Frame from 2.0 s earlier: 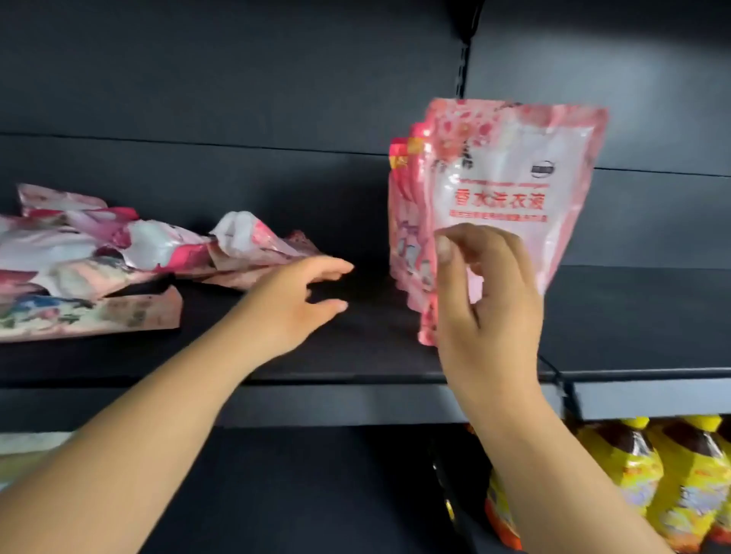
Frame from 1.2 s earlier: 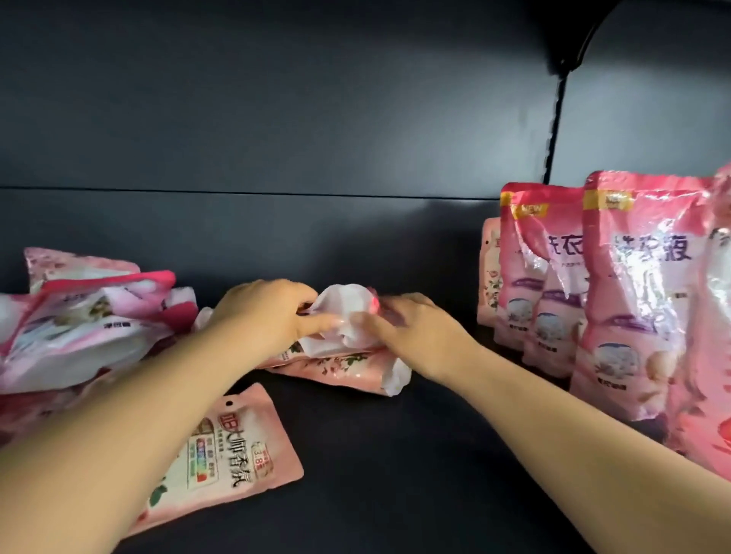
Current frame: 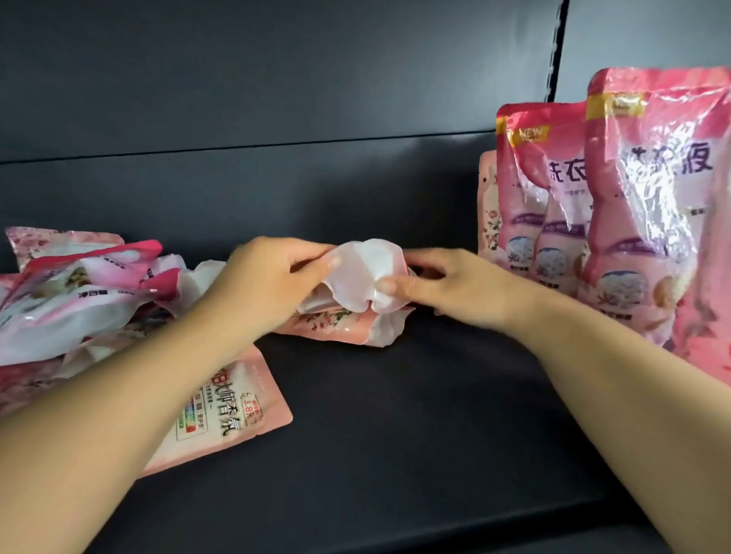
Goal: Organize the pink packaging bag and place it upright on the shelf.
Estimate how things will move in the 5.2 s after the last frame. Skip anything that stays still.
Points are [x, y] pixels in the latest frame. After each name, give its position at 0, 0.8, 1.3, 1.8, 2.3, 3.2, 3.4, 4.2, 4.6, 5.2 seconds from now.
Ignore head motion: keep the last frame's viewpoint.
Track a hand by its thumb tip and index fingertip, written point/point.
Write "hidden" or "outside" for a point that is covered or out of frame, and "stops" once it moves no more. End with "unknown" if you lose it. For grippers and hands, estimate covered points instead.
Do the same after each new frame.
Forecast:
pink and white perfumed detergent pouch: [360, 276] [358, 274] [373, 276] [359, 266] [371, 280] [339, 275] [338, 277] [370, 301] [382, 325] [383, 206]
left hand: [335, 254]/[347, 256] [350, 258]/[354, 241] [341, 245]/[350, 247] [333, 253]/[348, 249] [354, 257]/[336, 279] [339, 231]/[337, 246] [345, 229]/[341, 244] [361, 276]/[351, 292] [421, 303]/[413, 299] [369, 154]/[376, 177]
right hand: [371, 281]/[363, 267] [361, 267]/[372, 252] [396, 266]/[392, 258] [376, 252]/[376, 263] [381, 260]/[370, 257] [355, 301]/[349, 275] [349, 286]/[340, 278] [405, 224]/[415, 246] [381, 292]/[381, 304] [410, 175]/[393, 145]

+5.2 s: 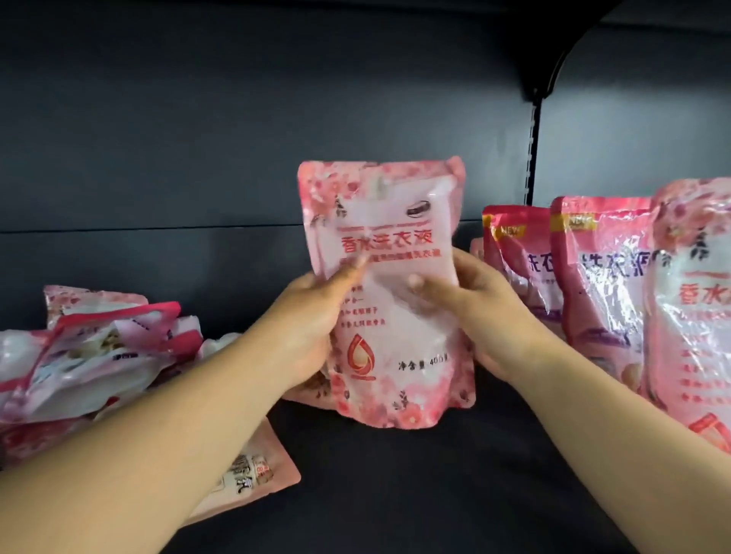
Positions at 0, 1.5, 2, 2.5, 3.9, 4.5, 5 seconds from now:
pink and white perfumed detergent pouch: [386, 294] [415, 279] [395, 285] stops
small peach floral detergent pouch: hidden [353, 362] [315, 322] [309, 308] [351, 350] [363, 347] [359, 341]
left hand: [376, 256]/[380, 267] [358, 328]/[319, 289] [319, 296]/[318, 268] [293, 265]/[299, 262] [359, 337]/[366, 326] [355, 346]/[372, 322] [344, 333]/[374, 332]
right hand: [408, 278]/[395, 251] [432, 268]/[424, 286] [418, 266]/[401, 279] [397, 285]/[404, 289] [353, 342]/[354, 348] [366, 346]/[369, 346] [378, 329]/[373, 343]

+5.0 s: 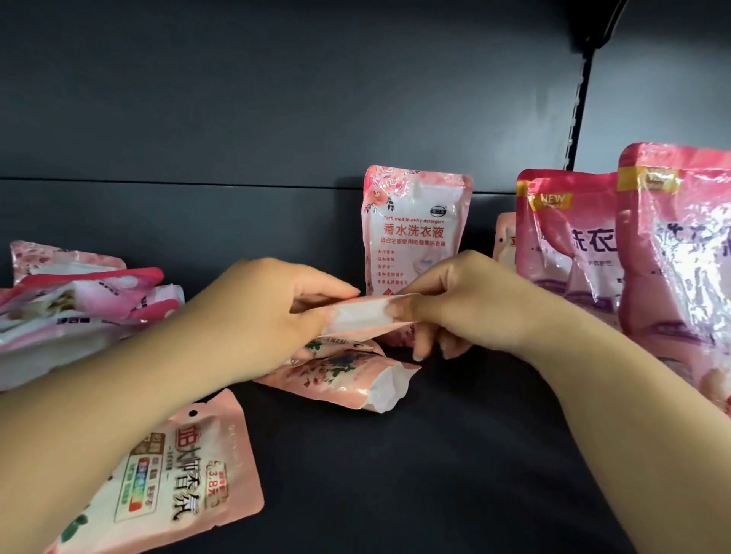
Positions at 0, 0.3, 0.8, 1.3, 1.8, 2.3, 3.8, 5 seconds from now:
small peach floral detergent pouch: [360, 318] [346, 282] [378, 250] [390, 269] [440, 290] [438, 292] [419, 288] [371, 271]
small peach floral detergent pouch: [340, 379] [340, 379] [340, 379] [340, 379] [363, 389] [345, 410] [366, 440] [357, 339]
left hand: [342, 307]/[380, 305] [326, 264]/[355, 254] [369, 223]/[333, 162] [370, 286]/[339, 196] [398, 419]/[409, 373] [376, 374]/[361, 376] [371, 410]/[316, 363] [342, 245]/[352, 246]
right hand: [385, 305]/[378, 321] [385, 222]/[350, 260] [394, 255]/[406, 209] [420, 239]/[409, 240] [469, 260]/[452, 264] [439, 257]/[431, 274] [425, 305]/[474, 275] [395, 237]/[383, 253]

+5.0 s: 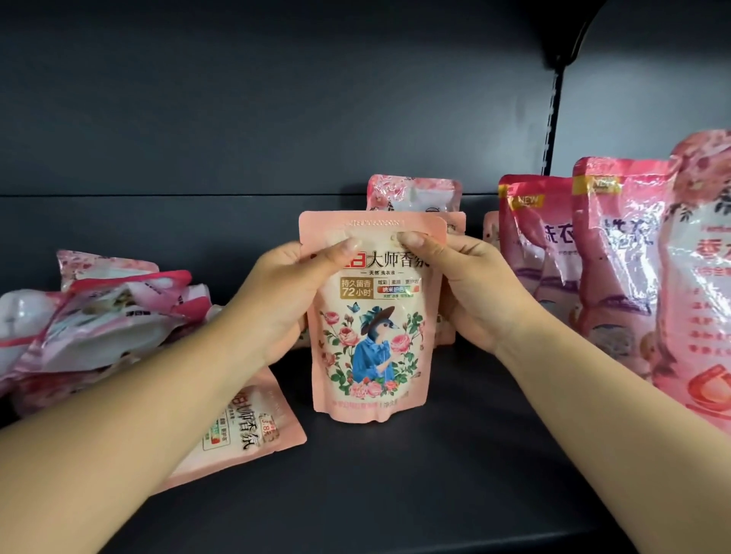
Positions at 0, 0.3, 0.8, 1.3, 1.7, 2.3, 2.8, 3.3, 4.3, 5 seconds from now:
small peach floral detergent pouch: [372, 316] [378, 318] [445, 299] [442, 291] [438, 290] [434, 278] stops
bright pink detergent pouch with baby picture: [251, 324] [251, 324] [251, 324] [251, 324] [251, 324] [257, 334] [271, 335] [273, 333] [280, 329] [297, 358]
left hand: [359, 245]/[364, 246] [357, 243]/[368, 262] [415, 361]/[412, 361] [417, 353]/[399, 331] [398, 319]/[386, 293] [290, 296]/[278, 317] [254, 340]/[252, 341] [240, 313]/[269, 315] [232, 317]/[264, 311] [282, 330]/[282, 358]
right hand: [398, 238]/[390, 251] [410, 249]/[397, 263] [448, 241]/[446, 245] [447, 239]/[444, 252] [449, 229]/[455, 242] [299, 333]/[307, 305] [277, 334]/[287, 330] [301, 317]/[291, 321] [325, 323]/[297, 318] [285, 331]/[296, 331]

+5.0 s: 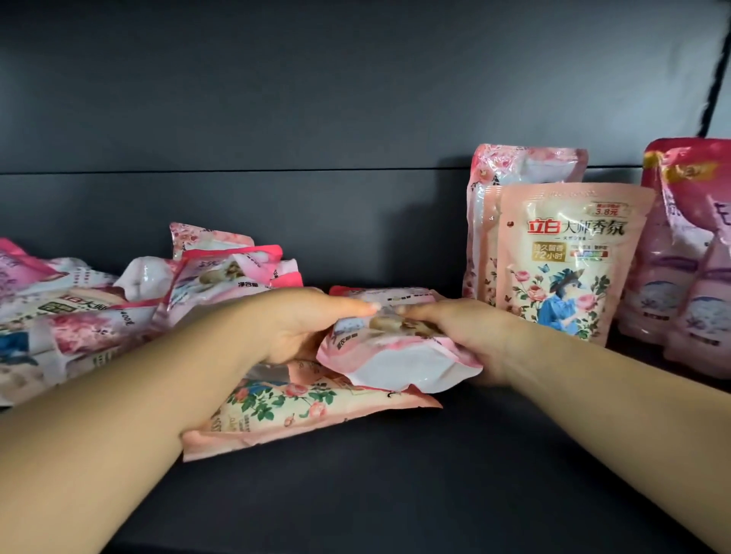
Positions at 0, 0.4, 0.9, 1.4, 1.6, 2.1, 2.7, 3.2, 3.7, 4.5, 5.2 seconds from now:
bright pink detergent pouch with baby picture: [394, 340] [396, 278] [510, 246] [626, 286] [614, 282] [596, 270] [606, 271] stops
small peach floral detergent pouch: [291, 409] [291, 409] [291, 409] [291, 409] [291, 409] [291, 409] [291, 409] [206, 470] [311, 493] [339, 469] outside
left hand: [381, 310]/[378, 339] [390, 275]/[391, 238] [506, 232]/[500, 197] [686, 242]/[602, 236] [666, 329]/[599, 275] [653, 321]/[580, 262] [274, 364]/[289, 373] [209, 443]/[241, 407] [254, 472]/[269, 459] [316, 468]/[322, 464] unknown
right hand: [384, 311]/[390, 312] [402, 276]/[390, 240] [535, 186]/[502, 206] [641, 225]/[612, 272] [633, 222]/[609, 256] [633, 232]/[619, 257] [493, 325]/[524, 302] [236, 445]/[241, 413] [399, 492]/[368, 441] [368, 447]/[405, 496] outside

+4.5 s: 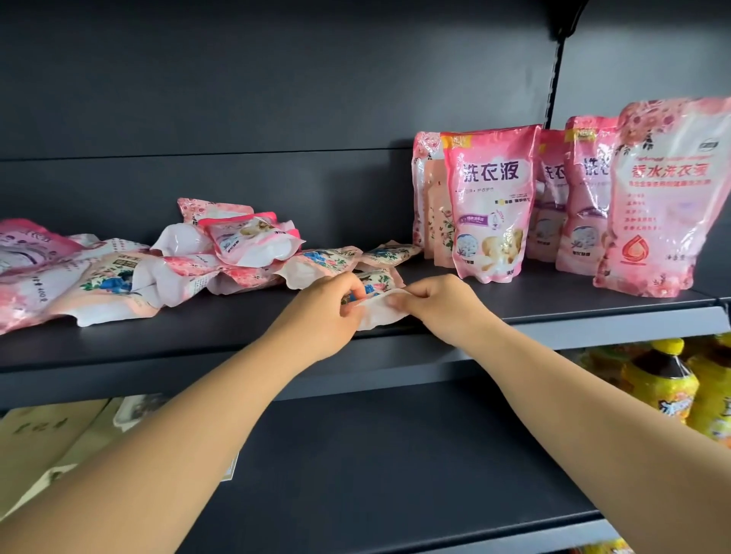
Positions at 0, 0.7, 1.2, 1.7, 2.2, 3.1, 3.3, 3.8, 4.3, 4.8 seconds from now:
small peach floral detergent pouch: [375, 297] [382, 332] [384, 393] [506, 218] [526, 227] [533, 231] stops
small peach floral detergent pouch: [320, 265] [320, 265] [320, 265] [320, 265] [320, 265] [326, 269] [303, 286] [297, 298] stops
small peach floral detergent pouch: [388, 254] [388, 254] [388, 254] [388, 254] [388, 254] [360, 254] [338, 258] [357, 240] [334, 252] [344, 255]
left hand: [361, 303]/[366, 297] [375, 365]/[387, 324] [382, 405]/[382, 374] [502, 257]/[499, 221] [524, 284]/[520, 243] [335, 273]/[325, 278] [319, 274]/[289, 301] [348, 222]/[344, 216] [323, 227]/[327, 243] [332, 234]/[323, 251]
right hand: [384, 291]/[402, 316] [409, 346]/[402, 327] [438, 408]/[422, 401] [545, 264]/[541, 257] [562, 264]/[557, 252] [352, 249]/[363, 248] [340, 255]/[363, 251] [360, 222]/[349, 227] [338, 242]/[340, 242] [355, 241]/[360, 245]

